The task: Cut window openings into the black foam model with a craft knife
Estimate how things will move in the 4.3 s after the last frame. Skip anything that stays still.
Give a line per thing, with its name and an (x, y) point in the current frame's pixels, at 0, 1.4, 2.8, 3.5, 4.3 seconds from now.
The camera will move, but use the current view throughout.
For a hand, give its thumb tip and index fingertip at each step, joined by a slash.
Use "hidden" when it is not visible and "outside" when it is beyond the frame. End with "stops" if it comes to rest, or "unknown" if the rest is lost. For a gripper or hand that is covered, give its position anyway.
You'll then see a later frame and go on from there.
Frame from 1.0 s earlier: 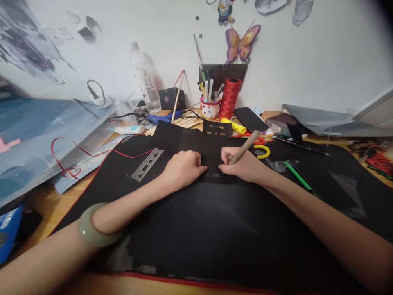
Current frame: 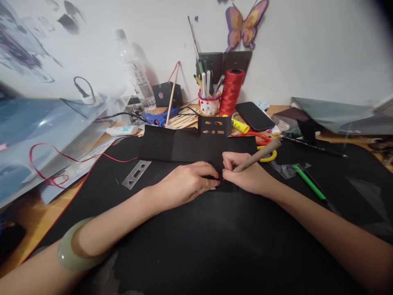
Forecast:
black foam model cutout: (209, 152) (211, 152) (193, 158) stops
left hand: (217, 188)/(220, 188) (188, 135)/(188, 127) (215, 181)/(217, 184) (215, 180)/(219, 183) (209, 178)/(225, 184)

